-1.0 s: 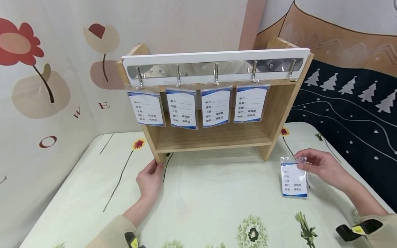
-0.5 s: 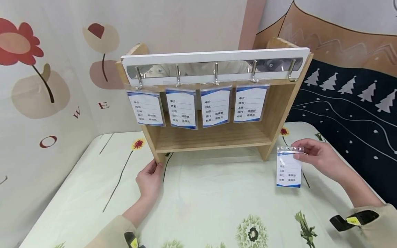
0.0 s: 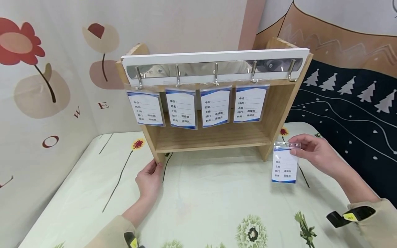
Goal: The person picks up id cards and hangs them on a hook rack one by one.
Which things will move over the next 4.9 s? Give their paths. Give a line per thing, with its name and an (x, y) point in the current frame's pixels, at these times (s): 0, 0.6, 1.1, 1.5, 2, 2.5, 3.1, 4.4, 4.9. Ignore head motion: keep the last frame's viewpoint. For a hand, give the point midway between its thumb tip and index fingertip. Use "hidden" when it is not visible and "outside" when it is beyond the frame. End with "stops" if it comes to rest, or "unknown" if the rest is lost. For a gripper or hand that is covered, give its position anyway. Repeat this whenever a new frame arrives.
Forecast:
blue and white ID card in clear sleeve: (285, 163) (284, 152) (286, 134) (287, 124) (288, 112) (290, 106) (293, 108) (281, 103) (283, 101)
right hand: (285, 147) (285, 136) (289, 117) (292, 106) (298, 93) (300, 84) (296, 82) (297, 83) (300, 107)

